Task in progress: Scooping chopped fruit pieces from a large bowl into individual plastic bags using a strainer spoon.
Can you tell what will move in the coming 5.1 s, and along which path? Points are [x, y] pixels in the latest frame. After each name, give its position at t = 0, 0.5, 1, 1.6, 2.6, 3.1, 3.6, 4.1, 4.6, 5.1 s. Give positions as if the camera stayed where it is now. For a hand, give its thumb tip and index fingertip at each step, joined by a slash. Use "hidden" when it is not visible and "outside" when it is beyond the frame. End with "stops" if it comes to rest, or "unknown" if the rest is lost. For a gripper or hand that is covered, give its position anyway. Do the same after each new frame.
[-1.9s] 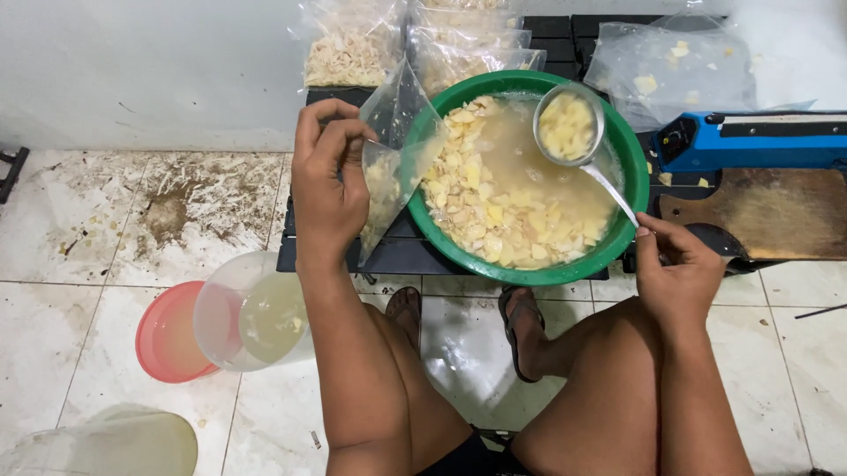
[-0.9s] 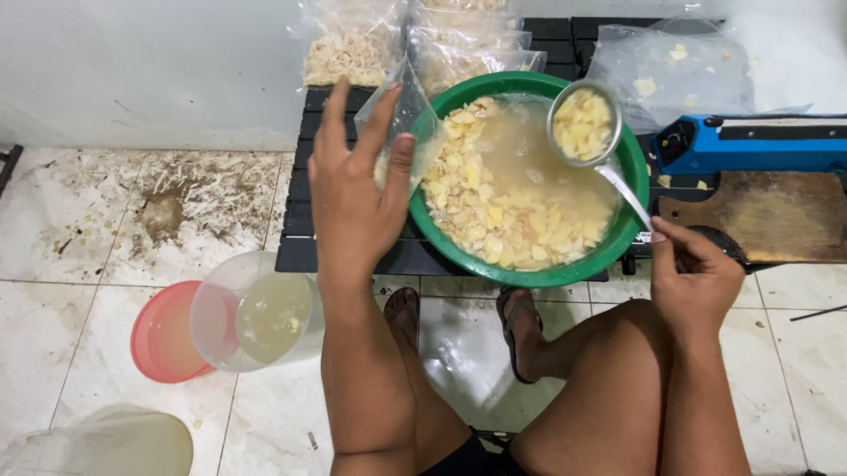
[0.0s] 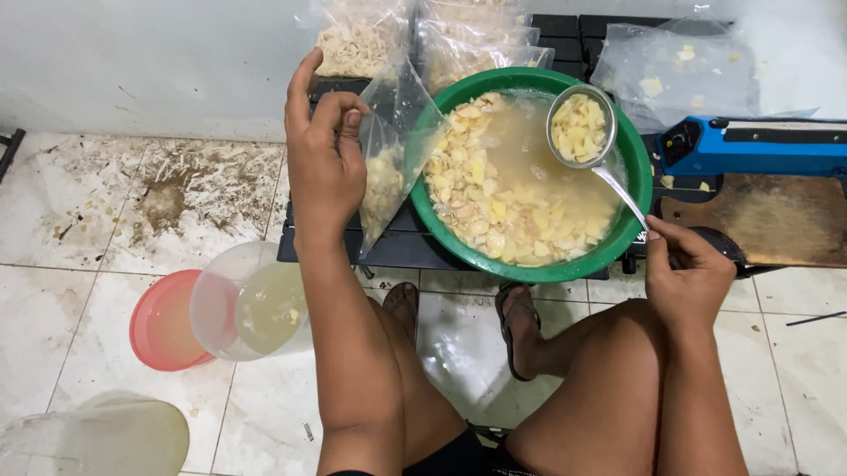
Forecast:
metal strainer spoon: [582, 127] [594, 122] [580, 128] [575, 129] [579, 131] [599, 115] [581, 128] [572, 136] [578, 134] [581, 133]
left hand: [349, 111]/[368, 112] [356, 117]/[379, 113] [365, 112]/[384, 116] stops

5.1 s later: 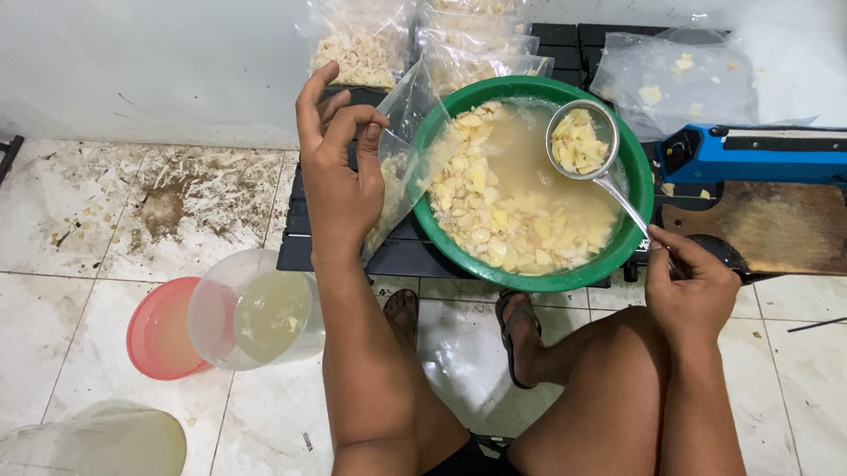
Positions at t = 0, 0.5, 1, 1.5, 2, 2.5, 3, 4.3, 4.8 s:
metal strainer spoon: [582, 140] [580, 140] [585, 133] [595, 123] [584, 135] [577, 142] [577, 142] [584, 144] [478, 80]
right hand: [659, 244]/[655, 227] [658, 246]/[652, 228] [656, 242]/[654, 224] [665, 238]/[663, 223] [659, 241]/[654, 227] [658, 248]/[654, 231] [658, 249]/[652, 232] [661, 249]/[656, 234] [639, 160]/[636, 152]

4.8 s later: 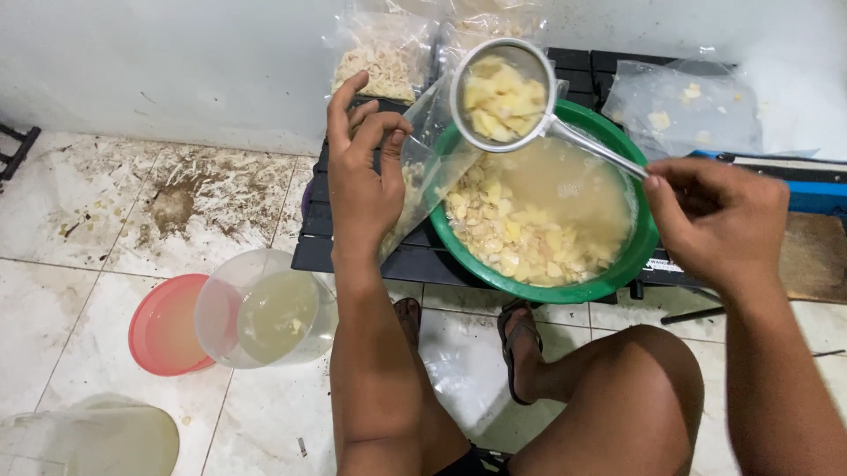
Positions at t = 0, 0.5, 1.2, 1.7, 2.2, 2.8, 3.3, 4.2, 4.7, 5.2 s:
metal strainer spoon: [503, 97] [419, 144] [401, 156] [405, 154] [425, 170] [422, 133] [398, 109] [275, 126] [434, 27] [573, 146]
clear plastic bag of fruit pieces: [423, 165] [403, 194] [406, 180] [407, 184] [413, 184] [417, 178] [388, 180] [341, 190] [348, 189] [376, 184]
left hand: [397, 126]/[410, 132] [388, 125]/[403, 131] [391, 126]/[412, 136] [391, 127]/[408, 136] [401, 134]/[415, 139] [405, 132]/[418, 133] [373, 160]/[370, 157] [268, 153]/[279, 157] [321, 143]/[331, 149] [332, 133]/[344, 142]
right hand: [653, 179]/[651, 172] [601, 139]/[603, 136] [554, 145]/[546, 142] [560, 158]/[544, 150] [582, 170]/[560, 160] [597, 138]/[573, 135] [592, 94]/[567, 94] [485, 42]/[454, 63] [689, 26]/[685, 7] [687, 217]/[683, 208]

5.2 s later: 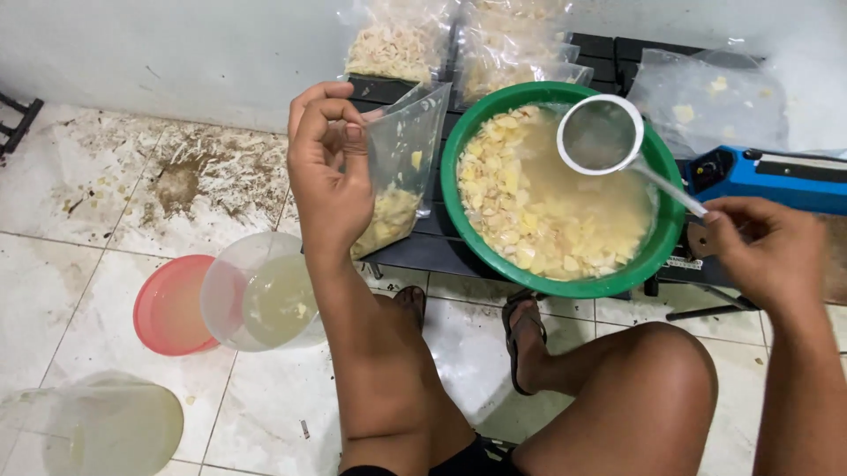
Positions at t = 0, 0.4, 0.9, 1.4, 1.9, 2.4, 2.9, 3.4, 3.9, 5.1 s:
metal strainer spoon: [601, 136] [583, 162] [817, 255] stops
clear plastic bag of fruit pieces: [400, 169] [401, 162] [402, 167] [386, 183] [460, 187] [592, 120] [592, 129] [564, 129] [573, 144] [478, 167]
left hand: [355, 113]/[367, 123] [354, 111]/[363, 122] [327, 118]/[338, 128] [282, 157]/[247, 153] [338, 127]/[301, 56] [573, 223]/[547, 135] [571, 222]/[552, 126] [577, 179]/[555, 136] [553, 143]/[552, 147] [410, 67]/[390, 45]
right hand: [713, 214]/[708, 205] [682, 233]/[675, 223] [579, 204]/[585, 187] [445, 229]/[441, 230] [559, 193]/[560, 199] [687, 155]/[679, 163] [602, 187]/[626, 126] [602, 182]/[620, 151] [653, 154]/[642, 163] [526, 227]/[523, 229]

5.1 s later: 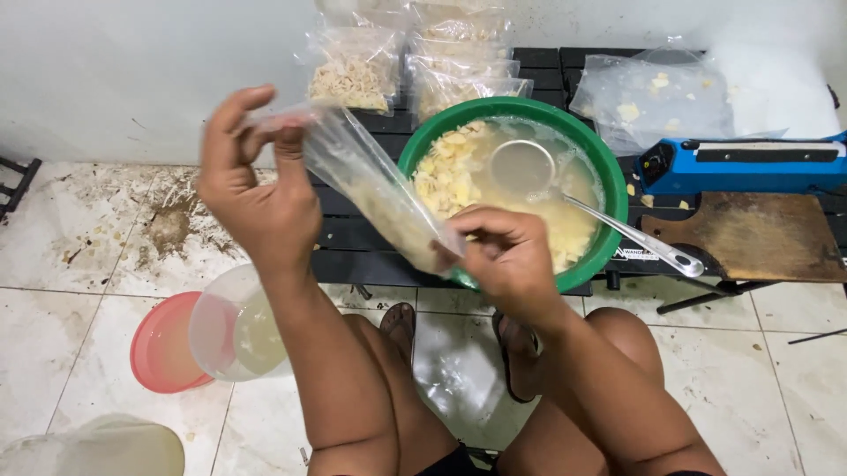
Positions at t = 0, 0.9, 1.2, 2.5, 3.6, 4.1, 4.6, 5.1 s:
metal strainer spoon: [524, 169] [524, 169] [524, 169] [527, 164] [410, 182] [368, 208] [392, 192] [376, 207]
clear plastic bag of fruit pieces: [377, 188] [402, 200] [399, 217] [388, 224] [361, 227] [352, 230] [352, 230] [341, 234]
left hand: [293, 110]/[274, 93] [406, 186]/[428, 177] [389, 183]/[402, 189] [380, 193]/[392, 191] [361, 190]/[372, 191] [355, 193]/[364, 189] [352, 189]/[365, 192] [341, 192]/[350, 192]
right hand: [437, 236]/[437, 238] [429, 226]/[433, 234] [476, 229]/[487, 218] [643, 243]/[633, 225] [544, 206]/[523, 191] [479, 178]/[452, 176] [517, 113]/[485, 115] [499, 152]/[479, 144]

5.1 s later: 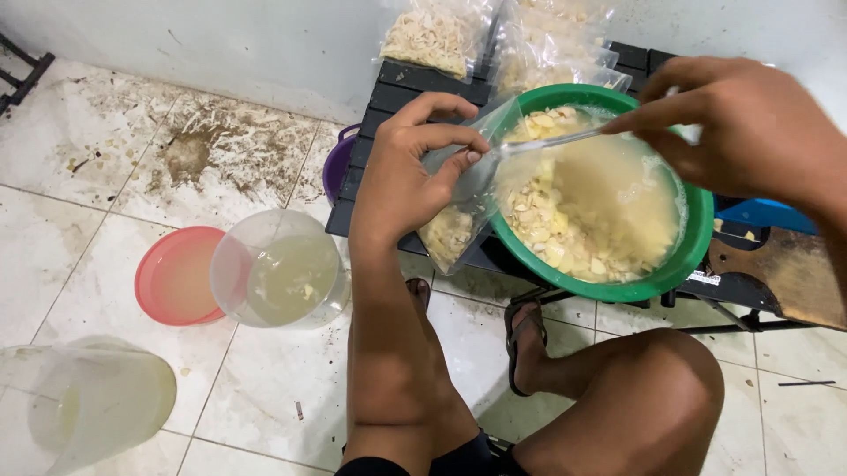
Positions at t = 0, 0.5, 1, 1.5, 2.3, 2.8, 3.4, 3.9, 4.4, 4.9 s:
metal strainer spoon: [472, 175] [468, 171] [465, 173] [616, 100] [625, 171] [637, 176] stops
clear plastic bag of fruit pieces: [463, 196] [463, 194] [464, 194] [476, 190] [471, 181] [467, 191] [619, 199] [789, 191] [789, 161] [777, 159]
left hand: [472, 151]/[488, 153] [469, 145]/[483, 148] [468, 147]/[483, 147] [476, 144]/[492, 146] [479, 131]/[480, 103] [444, 125]/[443, 122] [491, 102]/[485, 111] [699, 208]/[713, 184] [715, 173]/[724, 170] [731, 172]/[746, 173]
right hand: [635, 143]/[612, 129] [608, 187]/[577, 169] [597, 166]/[555, 162] [801, 203]/[775, 180] [709, 252]/[722, 231] [505, 232]/[506, 219] [769, 183]/[708, 192] outside outside outside

